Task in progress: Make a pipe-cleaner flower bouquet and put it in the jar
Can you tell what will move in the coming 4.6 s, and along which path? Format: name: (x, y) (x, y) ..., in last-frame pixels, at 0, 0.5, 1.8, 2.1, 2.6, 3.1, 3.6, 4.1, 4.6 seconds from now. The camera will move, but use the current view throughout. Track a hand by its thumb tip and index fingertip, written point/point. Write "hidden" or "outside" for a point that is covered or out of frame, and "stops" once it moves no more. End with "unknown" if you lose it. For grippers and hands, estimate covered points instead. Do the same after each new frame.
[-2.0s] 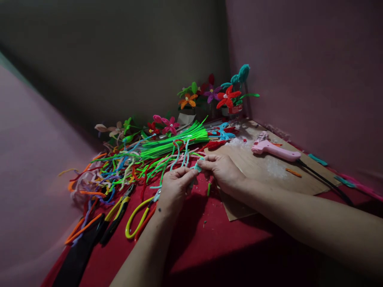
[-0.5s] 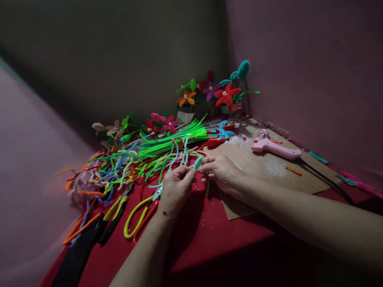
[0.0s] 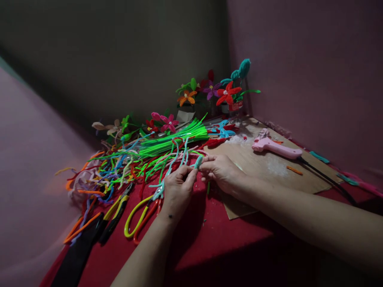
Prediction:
mint pipe-cleaner petal: (198, 163) (199, 165) (196, 165) (196, 165) (197, 164) (193, 173) (194, 175) (195, 176) (192, 172)
left hand: (197, 171)/(198, 177) (198, 173)/(198, 180) (200, 170)/(195, 179) (198, 169)/(195, 176) (191, 164)/(193, 169) (190, 165)/(191, 168) (191, 171)/(192, 177) (194, 173)/(194, 176) (188, 163)/(188, 170)
right hand: (200, 171)/(202, 167) (202, 173)/(202, 167) (195, 162)/(198, 171) (198, 154)/(196, 163) (196, 162)/(196, 165) (190, 175)/(195, 184) (193, 179)/(197, 186) (194, 182)/(198, 189) (192, 177)/(195, 181)

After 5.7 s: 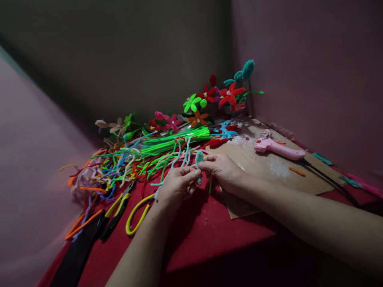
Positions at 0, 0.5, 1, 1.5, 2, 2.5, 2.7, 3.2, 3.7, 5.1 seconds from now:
mint pipe-cleaner petal: (199, 161) (198, 163) (205, 152) (227, 136) (239, 135) (238, 134) (237, 135) (235, 139) stops
long mint pipe cleaner: hidden hidden hidden hidden hidden hidden hidden hidden (166, 144) (185, 165)
left hand: (202, 169)/(198, 181) (197, 166)/(195, 169) (204, 166)/(200, 175) (221, 145)/(219, 149) (204, 148)/(204, 153) (229, 151)/(231, 151) (234, 150)/(233, 151) (196, 148)/(197, 152) (168, 159)/(167, 165) (154, 149)/(159, 154)
right hand: (198, 166)/(204, 169) (198, 169)/(203, 173) (201, 158)/(202, 161) (183, 234)/(185, 234) (172, 253)/(172, 250) (170, 255)/(165, 245) (170, 250)/(164, 249) (176, 258)/(177, 256) (174, 246)/(173, 250) (197, 148)/(195, 147)

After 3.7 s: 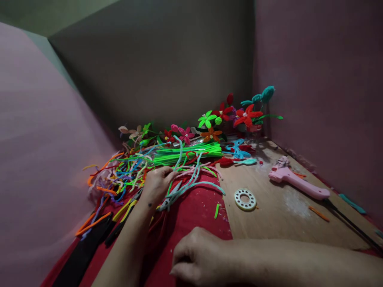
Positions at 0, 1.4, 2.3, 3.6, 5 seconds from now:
long mint pipe cleaner: (179, 158) (195, 186) (200, 199) (187, 193) (194, 189)
left hand: (179, 173)/(176, 179) (169, 168)/(173, 173) (182, 173)/(187, 169) (174, 166)/(181, 178) (196, 180)/(195, 180)
right hand: (174, 273)/(173, 276) (209, 167)/(207, 167) (211, 156)/(203, 164) (189, 204)/(195, 214) (198, 187)/(192, 198)

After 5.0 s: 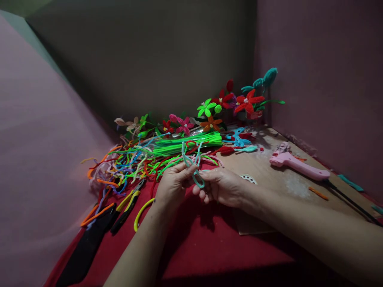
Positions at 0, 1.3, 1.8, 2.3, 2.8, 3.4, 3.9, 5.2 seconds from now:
long mint pipe cleaner: (196, 175) (189, 169) (188, 166) (188, 167) (188, 166) (193, 172) (202, 159) (203, 160)
left hand: (197, 167)/(197, 167) (192, 163)/(191, 163) (197, 170)/(195, 174) (201, 170)/(197, 176) (198, 170)/(193, 178) (198, 169)/(195, 172) (209, 176)/(204, 180) (211, 183)/(207, 190)
right hand: (199, 174)/(194, 184) (199, 182)/(196, 179) (200, 180)/(200, 182) (198, 183)/(199, 193) (195, 184)/(196, 189) (197, 182)/(202, 188) (202, 168)/(204, 172) (203, 168)/(207, 170)

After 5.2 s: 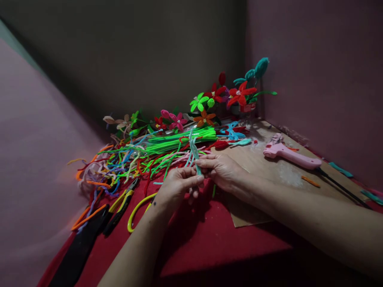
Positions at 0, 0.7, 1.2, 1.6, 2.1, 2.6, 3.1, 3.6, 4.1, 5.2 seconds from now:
long mint pipe cleaner: (196, 155) (196, 155) (196, 156) (195, 159) (192, 163) (192, 168) (194, 172) (188, 172) (191, 173) (194, 176)
left hand: (205, 177)/(200, 186) (204, 176)/(200, 185) (205, 177)/(200, 186) (191, 165)/(191, 163) (193, 167)/(190, 166) (192, 172)/(197, 171) (192, 178)/(191, 183) (186, 167)/(188, 173) (193, 178)/(190, 179) (189, 176)/(186, 184)
right hand: (195, 162)/(200, 164) (196, 162)/(198, 164) (196, 164)/(200, 166) (195, 165)/(197, 167) (192, 170)/(200, 175) (195, 178)/(199, 180) (199, 179)/(200, 185) (197, 172)/(195, 177) (193, 182)/(198, 185) (194, 175)/(194, 180)

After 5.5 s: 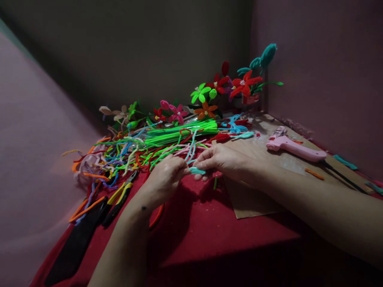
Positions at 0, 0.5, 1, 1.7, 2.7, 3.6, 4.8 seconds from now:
long mint pipe cleaner: (195, 171) (193, 174) (187, 152) (184, 151) (184, 154) (188, 154) (204, 134)
left hand: (189, 169)/(184, 178) (192, 173)/(186, 181) (166, 148)/(164, 144) (190, 154)/(188, 163) (190, 153)/(187, 163) (195, 158)/(190, 166) (199, 125)/(195, 116)
right hand: (196, 168)/(196, 174) (193, 179)/(195, 183) (194, 161)/(196, 166) (192, 166)/(193, 172) (193, 164)/(193, 169) (194, 167)/(198, 169) (199, 145)/(196, 147)

